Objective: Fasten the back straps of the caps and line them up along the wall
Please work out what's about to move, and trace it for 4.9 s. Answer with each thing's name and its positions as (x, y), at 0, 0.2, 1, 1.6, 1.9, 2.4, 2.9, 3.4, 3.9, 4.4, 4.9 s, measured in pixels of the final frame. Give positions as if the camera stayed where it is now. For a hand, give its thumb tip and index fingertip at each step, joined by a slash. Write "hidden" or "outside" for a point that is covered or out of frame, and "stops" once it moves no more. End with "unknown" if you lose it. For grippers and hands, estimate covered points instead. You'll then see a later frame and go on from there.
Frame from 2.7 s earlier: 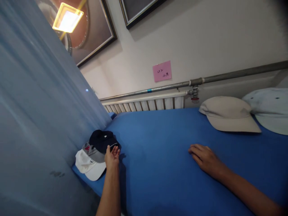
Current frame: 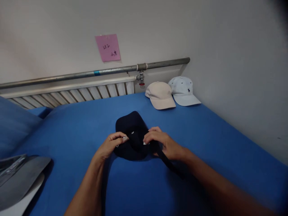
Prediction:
dark navy baseball cap: (133, 137) (133, 137) (135, 145) (137, 146) stops
left hand: (126, 140)/(127, 140) (126, 138)/(127, 139) (127, 139)/(126, 138) (130, 144)/(129, 142) (130, 145)/(130, 143) (130, 147)/(128, 145) (129, 147)/(128, 145) (130, 148)/(128, 146) (131, 148)/(130, 146) (134, 149)/(132, 148) (132, 147)/(131, 146)
right hand: (151, 149)/(148, 147) (151, 154)/(146, 156) (147, 162)/(140, 155) (150, 137)/(144, 130) (142, 146)/(140, 143) (140, 146)/(141, 146) (139, 149)/(141, 150) (138, 152)/(140, 152) (138, 152)/(140, 152) (137, 152)/(137, 152) (138, 153)/(137, 154)

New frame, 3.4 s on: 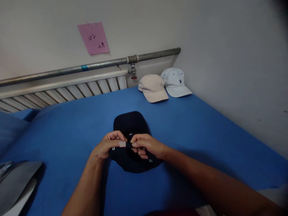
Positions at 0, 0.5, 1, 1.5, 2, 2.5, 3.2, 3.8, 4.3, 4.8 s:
left hand: (124, 142)/(123, 140) (125, 142)/(124, 140) (129, 143)/(127, 142) (127, 142)/(125, 141) (130, 146)/(127, 144) (129, 146)/(127, 144) (129, 144)/(126, 143) (129, 144)/(126, 144) (133, 147)/(130, 145) (131, 141)/(131, 144)
right hand: (132, 145)/(134, 145) (132, 146)/(134, 145) (131, 145)/(132, 146) (133, 146)/(132, 148) (133, 148)/(133, 150) (134, 148)/(133, 150) (137, 149)/(137, 148) (137, 150)/(136, 151) (135, 147)/(134, 150) (131, 152)/(135, 153)

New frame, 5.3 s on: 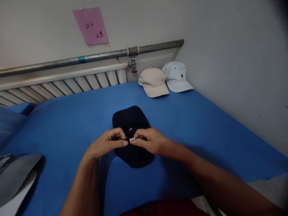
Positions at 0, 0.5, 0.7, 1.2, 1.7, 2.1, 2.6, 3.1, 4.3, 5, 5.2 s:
left hand: (128, 142)/(123, 142) (129, 148)/(125, 146) (127, 146)/(124, 144) (128, 146)/(128, 137) (125, 144)/(128, 141) (123, 134)/(125, 129) (129, 137)/(126, 131) (128, 135)/(129, 132) (126, 141)/(124, 146) (130, 134)/(125, 135) (132, 136)/(126, 137)
right hand: (131, 141)/(136, 144) (132, 142)/(135, 147) (133, 139)/(136, 145) (132, 143)/(130, 142) (133, 140)/(134, 139) (134, 133)/(133, 137) (133, 138)/(138, 141) (135, 140)/(139, 143) (134, 141)/(138, 148) (136, 136)/(138, 139) (137, 139)/(140, 143)

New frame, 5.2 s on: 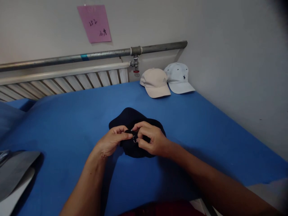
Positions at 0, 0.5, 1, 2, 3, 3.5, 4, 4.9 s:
right hand: (138, 139)/(142, 142) (140, 139)/(141, 145) (137, 139)/(139, 143) (139, 137)/(142, 140) (135, 137)/(138, 139) (139, 135)/(139, 139) (137, 136)/(136, 135) (141, 135)/(138, 133)

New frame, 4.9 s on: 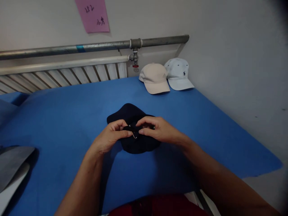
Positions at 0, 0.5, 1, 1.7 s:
left hand: (133, 133)/(127, 132) (133, 133)/(126, 132) (133, 136)/(133, 125) (135, 137)/(135, 141)
right hand: (139, 131)/(136, 128) (138, 133)/(137, 133) (138, 135)/(141, 135) (144, 138)/(145, 140)

